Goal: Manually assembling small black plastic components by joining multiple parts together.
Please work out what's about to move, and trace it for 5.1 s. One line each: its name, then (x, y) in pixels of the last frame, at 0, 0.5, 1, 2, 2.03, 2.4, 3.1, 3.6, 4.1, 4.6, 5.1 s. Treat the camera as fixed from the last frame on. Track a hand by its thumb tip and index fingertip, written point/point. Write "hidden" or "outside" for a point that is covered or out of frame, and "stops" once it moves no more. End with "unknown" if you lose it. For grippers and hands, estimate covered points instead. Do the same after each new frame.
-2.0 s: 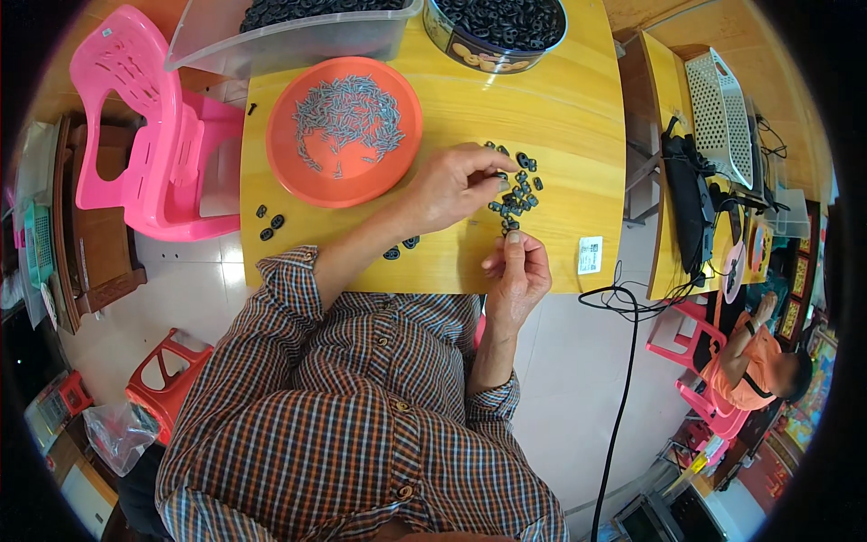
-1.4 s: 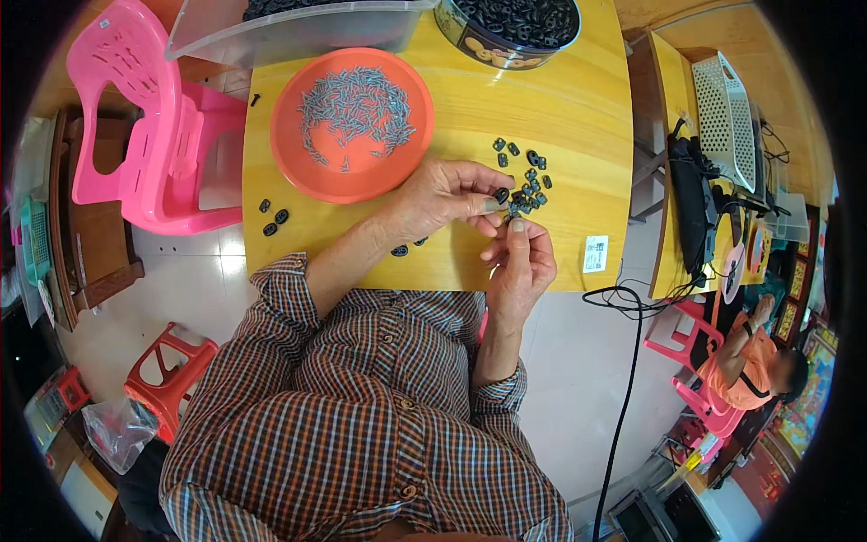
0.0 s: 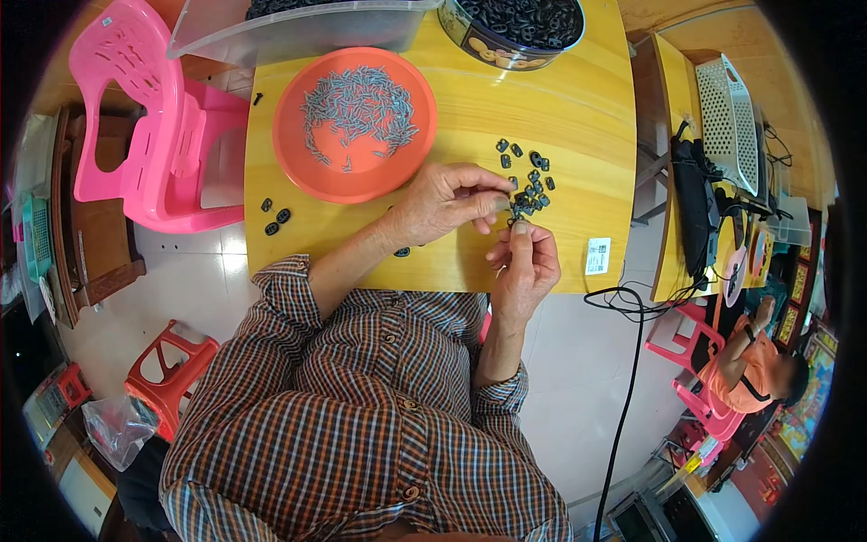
black oval plastic shell: (503, 198) (499, 193) (501, 200) (500, 203) (500, 203) (501, 210) (502, 212) (503, 213) (503, 218) (501, 222) (499, 227)
small black plastic insert: (518, 218) (516, 217) (515, 216) (511, 217) (511, 217) (512, 217) (510, 220) (510, 218) (506, 220) (504, 225) (501, 229)
left hand: (496, 202)/(510, 191) (493, 198)/(508, 184) (493, 210)/(516, 189) (491, 215)/(510, 196) (490, 215)/(509, 196) (491, 220)/(512, 204) (489, 222)/(513, 208) (491, 221)/(512, 208) (490, 226)/(512, 213) (488, 229)/(511, 218) (488, 233)/(505, 225)
right hand: (525, 226)/(515, 230) (522, 225)/(512, 229) (520, 223)/(511, 227) (516, 222)/(511, 229) (516, 223)/(510, 229) (515, 224)/(508, 230) (515, 224)/(508, 232) (513, 224)/(506, 230) (516, 229)/(510, 235) (512, 234)/(507, 239) (508, 236)/(502, 245)

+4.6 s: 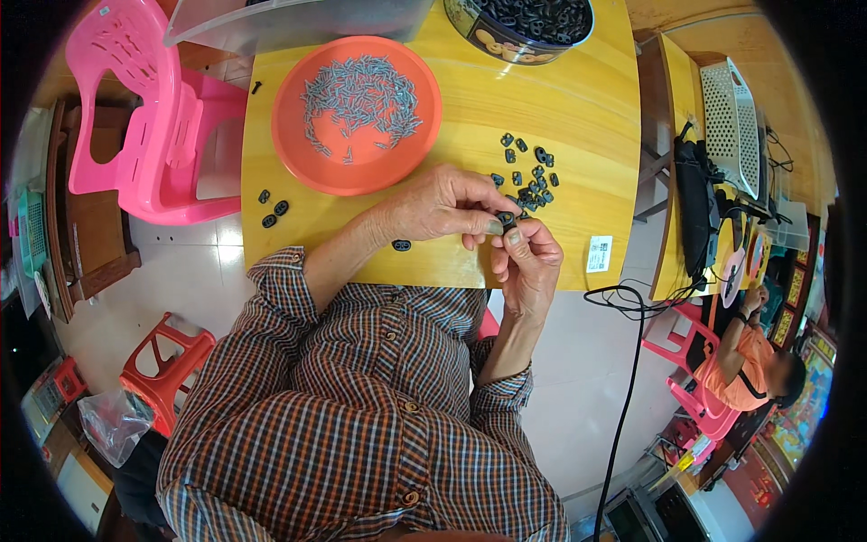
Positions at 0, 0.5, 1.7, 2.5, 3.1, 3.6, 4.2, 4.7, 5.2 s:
black oval plastic shell: (505, 218) (503, 223) (499, 217) (492, 217) (494, 210) (501, 209) (501, 207) stops
small black plastic insert: (508, 221) (505, 224) (502, 220) (493, 219) (494, 210) (501, 209) (501, 207) stops
left hand: (492, 224)/(515, 214) (492, 229)/(509, 221) (492, 230)/(513, 212) (482, 228)/(501, 213) (480, 217)/(502, 198) (482, 215)/(503, 199) (486, 215)/(506, 197) (487, 210)/(506, 196) (486, 203)/(507, 188)
right hand: (515, 230)/(510, 235) (512, 232)/(505, 240) (514, 229)/(506, 232) (506, 224)/(499, 233) (503, 224)/(512, 209) (503, 225)/(515, 206) (502, 224)/(516, 208) (503, 219)/(515, 209) (511, 214)/(517, 201)

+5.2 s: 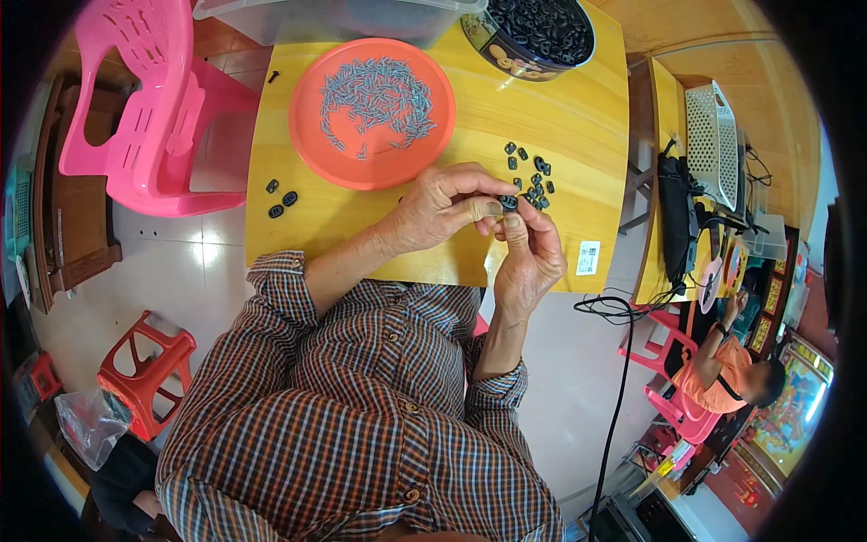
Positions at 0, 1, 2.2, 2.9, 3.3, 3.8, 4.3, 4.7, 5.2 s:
black oval plastic shell: (507, 202) (445, 207) (390, 299) hidden hidden hidden hidden hidden hidden
small black plastic insert: (507, 202) (445, 207) (390, 299) hidden hidden hidden hidden hidden hidden
bunch of assembled black oval pieces: (405, 245) (405, 245) (405, 245) (390, 234) (383, 272) (378, 299) (373, 323) (382, 323) (358, 305)
left hand: (494, 204)/(513, 190) (438, 201)/(451, 191) (396, 280)/(404, 300) (392, 282)/(403, 288) (401, 259)/(422, 259) (389, 255)/(412, 261) (396, 274)/(414, 272) (398, 278)/(409, 290) (378, 238)/(388, 268)
right hand: (515, 215)/(520, 204) (457, 223)/(465, 202) (454, 247)/(453, 230) (403, 223)/(411, 194) (393, 253)/(398, 234) (381, 311)/(372, 302) (390, 305)/(382, 298) (403, 298)/(400, 292) (441, 269)/(440, 264)

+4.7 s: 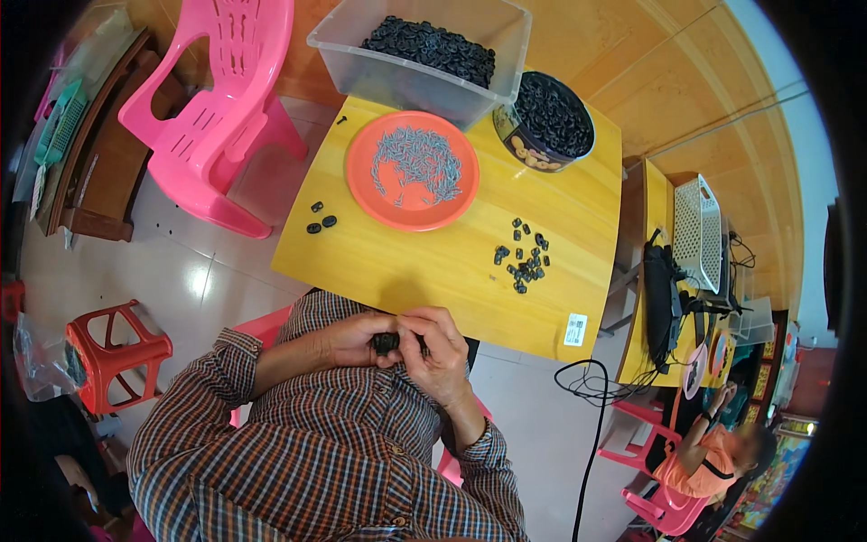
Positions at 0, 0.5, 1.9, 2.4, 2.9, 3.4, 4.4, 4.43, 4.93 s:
round cookie tin of black parts: (545, 122) (545, 122) (545, 122) (548, 121) (553, 130) (572, 146) (562, 147) (562, 147) (549, 150)
bunch of assembled black oval pieces: (386, 343) (386, 290) hidden hidden hidden hidden hidden hidden hidden
left hand: (403, 321)/(411, 334) (400, 268)/(403, 293) (534, 142)/(518, 151) (535, 117)/(529, 135) (528, 133)/(522, 139) (535, 153)/(533, 123) (531, 155)/(523, 131) (530, 154)/(523, 132) (530, 146)/(527, 121)
right hand: (408, 329)/(407, 321) (445, 313)/(446, 307) (491, 268)/(493, 260) (581, 251)/(578, 245) (584, 208)/(582, 203) (595, 207)/(605, 202) (564, 147)/(593, 139) (563, 146)/(590, 141) (553, 144)/(578, 141)

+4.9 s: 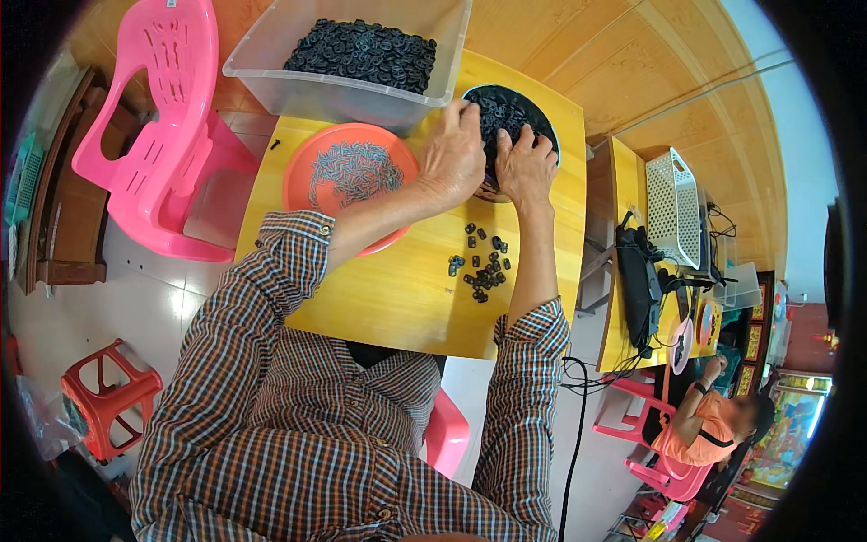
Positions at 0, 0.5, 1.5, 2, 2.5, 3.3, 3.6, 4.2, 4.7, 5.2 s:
large handful of black plastic shells: hidden (512, 120) (515, 116) (527, 152) (479, 253) (470, 259) (470, 254) (474, 254) (473, 265) (473, 265)
left hand: (475, 142)/(469, 114) (506, 121)/(491, 108) (519, 91)/(518, 98) (537, 120)/(538, 127) (484, 220)/(485, 225) (479, 223)/(475, 222) (475, 221)/(474, 217) (476, 216)/(480, 210) (461, 197)/(480, 191) (461, 196)/(476, 187)
right hand: (502, 134)/(531, 127) (518, 115)/(532, 121) (537, 105)/(532, 103) (563, 145)/(556, 146) (501, 241)/(501, 237) (488, 240)/(490, 240) (488, 240)/(490, 238) (483, 234)/(489, 226) (526, 254)/(531, 234) (528, 247)/(537, 233)

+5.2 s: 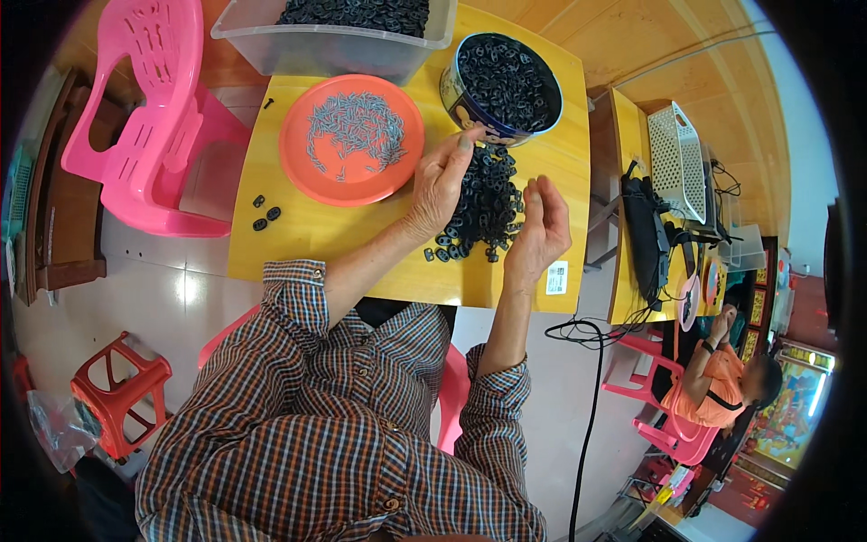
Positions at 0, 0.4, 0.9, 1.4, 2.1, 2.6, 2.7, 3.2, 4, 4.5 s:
small handful of black plastic shells: hidden hidden (495, 83) (523, 76) (489, 156) (477, 163) (473, 170) (473, 170) (490, 159) (477, 167)
left hand: (468, 140)/(482, 133) (479, 134)/(480, 120) (489, 129)/(496, 121) (483, 126)/(495, 120) (467, 130)/(465, 115) (430, 150)/(439, 136) (427, 160)/(438, 145) (439, 255)/(441, 200) (468, 240)/(478, 180) (425, 233)/(430, 211)
right hand: (537, 194)/(546, 180) (500, 94)/(521, 85) (479, 87)/(492, 78) (505, 75)/(521, 73) (467, 177)/(481, 168) (479, 177)/(485, 161) (491, 173)/(491, 164) (519, 221)/(540, 207) (489, 196)/(522, 175) (523, 149)/(526, 130)

